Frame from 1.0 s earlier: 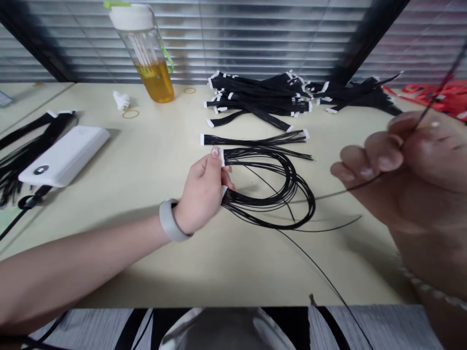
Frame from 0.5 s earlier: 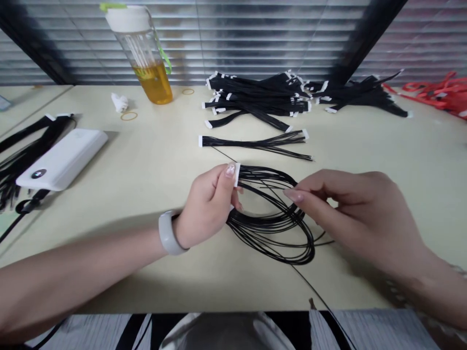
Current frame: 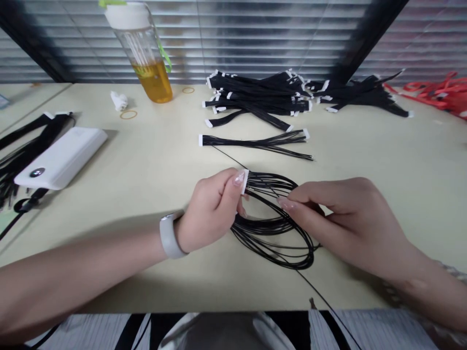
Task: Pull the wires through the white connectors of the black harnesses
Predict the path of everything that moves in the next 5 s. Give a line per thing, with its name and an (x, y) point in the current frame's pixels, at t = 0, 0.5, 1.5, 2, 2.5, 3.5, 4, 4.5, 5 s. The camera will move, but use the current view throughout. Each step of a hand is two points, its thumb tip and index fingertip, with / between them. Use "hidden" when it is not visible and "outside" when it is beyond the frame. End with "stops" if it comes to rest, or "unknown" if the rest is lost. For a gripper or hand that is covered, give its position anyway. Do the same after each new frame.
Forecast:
black wire harness with white connectors: (271, 224) (274, 225) (266, 196) (264, 194) (262, 194) (274, 207) (278, 227) (273, 229) (272, 232)
left hand: (243, 172)/(236, 203) (244, 174)/(239, 206) (217, 146)/(227, 174) (214, 147)/(225, 172) (210, 145)/(222, 180) (222, 149)/(231, 178) (237, 162)/(239, 191) (238, 165)/(239, 198) (246, 172)/(242, 200)
right hand: (286, 203)/(285, 216) (284, 205)/(287, 222) (285, 197)/(315, 187) (273, 220)/(265, 234) (274, 217)/(270, 235) unknown

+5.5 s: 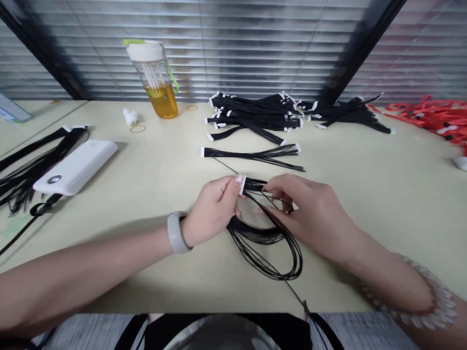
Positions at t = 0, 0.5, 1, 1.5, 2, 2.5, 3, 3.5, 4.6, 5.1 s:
black wire harness with white connectors: (264, 233) (252, 195) (260, 211) (268, 229) (273, 239) (271, 239) (267, 241) (277, 162) (289, 85) (316, 93)
left hand: (245, 174)/(239, 201) (214, 150)/(221, 173) (230, 163)/(230, 188) (240, 185)/(238, 211) (246, 193)/(242, 217) (247, 192)/(241, 219) (251, 186)/(241, 209) (172, 112)/(184, 133) (201, 148)/(202, 158) (209, 159)/(207, 156)
right hand: (263, 208)/(269, 197) (278, 217)/(289, 229) (379, 143)/(372, 110) (270, 201)/(278, 212) (268, 207)/(274, 221) (268, 207)/(274, 221) (250, 221)/(267, 160) (381, 165)/(389, 143) (342, 66)/(333, 71) unknown

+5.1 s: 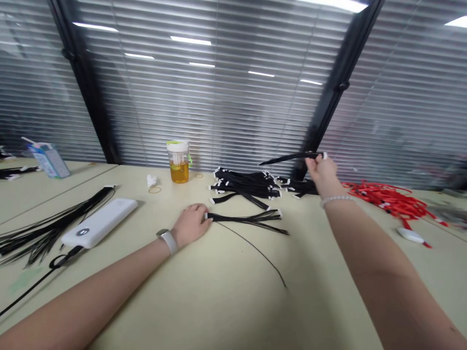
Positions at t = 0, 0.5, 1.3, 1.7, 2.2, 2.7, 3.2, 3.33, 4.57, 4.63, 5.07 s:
black wire harness with white connectors: (286, 175) (306, 183) hidden hidden hidden hidden hidden hidden hidden hidden hidden
black wire harness with white connectors: (247, 220) (247, 218) (253, 219) (258, 228) (260, 241) (265, 249) (263, 241) (263, 240) (257, 255) (258, 257) (264, 242)
left hand: (211, 219)/(208, 216) (211, 217)/(213, 215) (215, 220)/(222, 209) (211, 220)/(214, 214) (235, 252)/(236, 230) (232, 246)/(225, 244) (232, 235)/(220, 235) (231, 233)/(220, 234) (222, 214)/(224, 231) (221, 213)/(223, 231) (239, 246)/(236, 231)

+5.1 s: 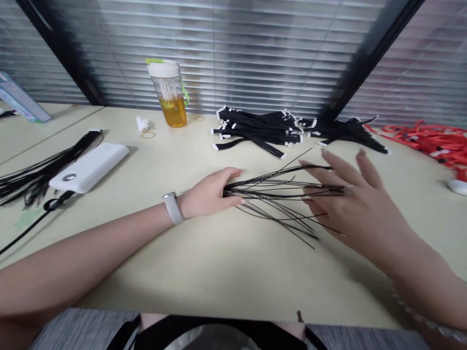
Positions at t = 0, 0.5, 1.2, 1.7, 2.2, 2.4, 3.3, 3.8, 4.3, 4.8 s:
black wire harness with white connectors: (277, 193) (273, 182) (270, 177) (278, 177) (279, 179) (280, 180) (279, 183) (285, 192) (295, 197) (301, 214)
left hand: (245, 196)/(242, 180) (231, 167)/(234, 179) (226, 169)/(222, 175) (236, 169)/(236, 178) (235, 179)/(236, 185) (224, 194)/(238, 185) (229, 173)/(225, 169) (245, 180)/(227, 180) (242, 195)/(257, 195) (244, 194)/(255, 189)
right hand: (312, 203)/(308, 205) (303, 211)/(308, 192) (348, 205)/(327, 166) (343, 161)/(387, 138) (341, 153)/(368, 146) (341, 153)/(359, 142) (349, 158)/(368, 146) (341, 166)/(327, 136) (305, 204)/(341, 141) (320, 247)/(328, 192)

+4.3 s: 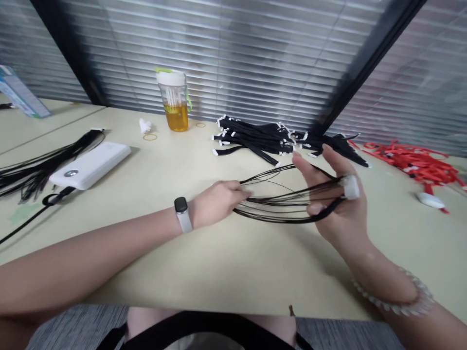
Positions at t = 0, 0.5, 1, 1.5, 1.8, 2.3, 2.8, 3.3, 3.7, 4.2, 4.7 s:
black wire harness with white connectors: (288, 200) (293, 214) (283, 214) (280, 202) (289, 205) (289, 205) (281, 189) (256, 194) (262, 201) (268, 203) (253, 204)
left hand: (239, 198)/(253, 198) (242, 197)/(252, 193) (246, 187)/(241, 199) (239, 175)/(239, 184) (243, 201)/(244, 205) (233, 201)/(235, 201) (229, 185)/(229, 184) (224, 171)/(222, 167) (231, 175)/(226, 187) (233, 172)/(228, 191) (231, 164)/(229, 179)
right hand: (297, 205)/(326, 153) (309, 241)/(316, 193) (311, 231)/(308, 189) (311, 205)/(306, 174) (312, 206)/(325, 164) (314, 185)/(335, 154) (336, 146)/(325, 147) (263, 162)/(262, 156) (287, 202)/(290, 188) (301, 214)/(302, 205) (258, 189)/(257, 161)

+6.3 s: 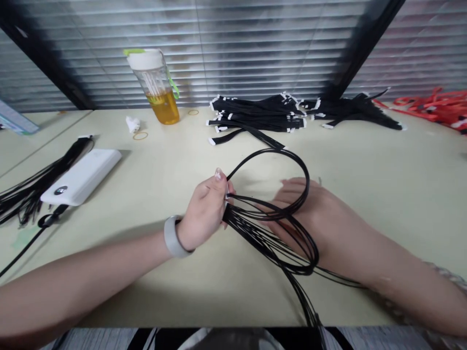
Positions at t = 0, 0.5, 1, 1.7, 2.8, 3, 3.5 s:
black wire harness with white connectors: (274, 220) (269, 213) (277, 235) (274, 254) (274, 258) (275, 262) (274, 262)
left hand: (219, 168)/(231, 196) (227, 168)/(227, 193) (241, 178)/(237, 203) (241, 180)/(237, 217) (250, 184)/(242, 217) (253, 188)/(242, 219) (252, 188)/(243, 219)

